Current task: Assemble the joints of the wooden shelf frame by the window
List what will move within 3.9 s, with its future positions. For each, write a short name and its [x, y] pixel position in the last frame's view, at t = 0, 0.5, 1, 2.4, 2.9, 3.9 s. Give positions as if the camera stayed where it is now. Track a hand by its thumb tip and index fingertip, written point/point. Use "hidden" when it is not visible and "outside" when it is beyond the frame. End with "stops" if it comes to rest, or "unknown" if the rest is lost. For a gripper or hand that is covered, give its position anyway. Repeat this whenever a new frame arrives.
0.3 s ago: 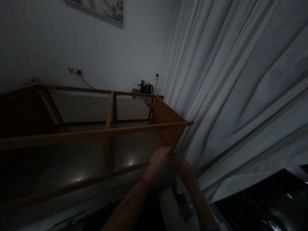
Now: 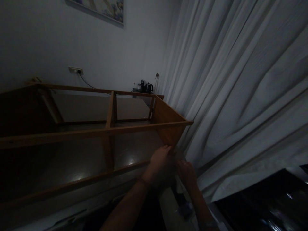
wooden shelf frame: [109, 130] [110, 130] [110, 130] [110, 130] [111, 130] [92, 136]
small metal hex key: hidden hidden hidden hidden [176, 162] [64, 204]
left hand: [172, 155]/[173, 151] [172, 157]/[173, 151] [173, 157]/[173, 153] [173, 157]/[173, 153] [166, 154]/[168, 147] [15, 201]/[53, 195]
right hand: [178, 163]/[175, 165] [178, 164]/[174, 163] [176, 163]/[174, 163] [181, 165]/[179, 165] [177, 170]/[175, 169] [80, 196]/[75, 202]

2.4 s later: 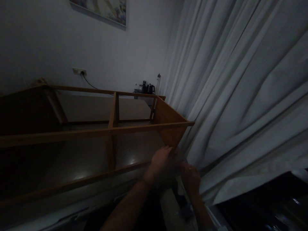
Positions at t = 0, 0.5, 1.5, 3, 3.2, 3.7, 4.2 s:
wooden shelf frame: [112, 130] [113, 130] [95, 135] [93, 133] [93, 131] [92, 127] [93, 124]
small metal hex key: hidden [177, 162] [68, 201] hidden hidden hidden hidden
left hand: [174, 157]/[174, 153] [167, 155]/[169, 148] [22, 196]/[58, 191] [7, 201]/outside [14, 198]/outside [22, 192]/[12, 197] unknown
right hand: [182, 166]/[180, 166] [178, 170]/[176, 170] [83, 193]/[78, 199] [48, 141]/[78, 134] [49, 140]/[77, 132] [44, 136]/[78, 127] [58, 123]/[81, 119]

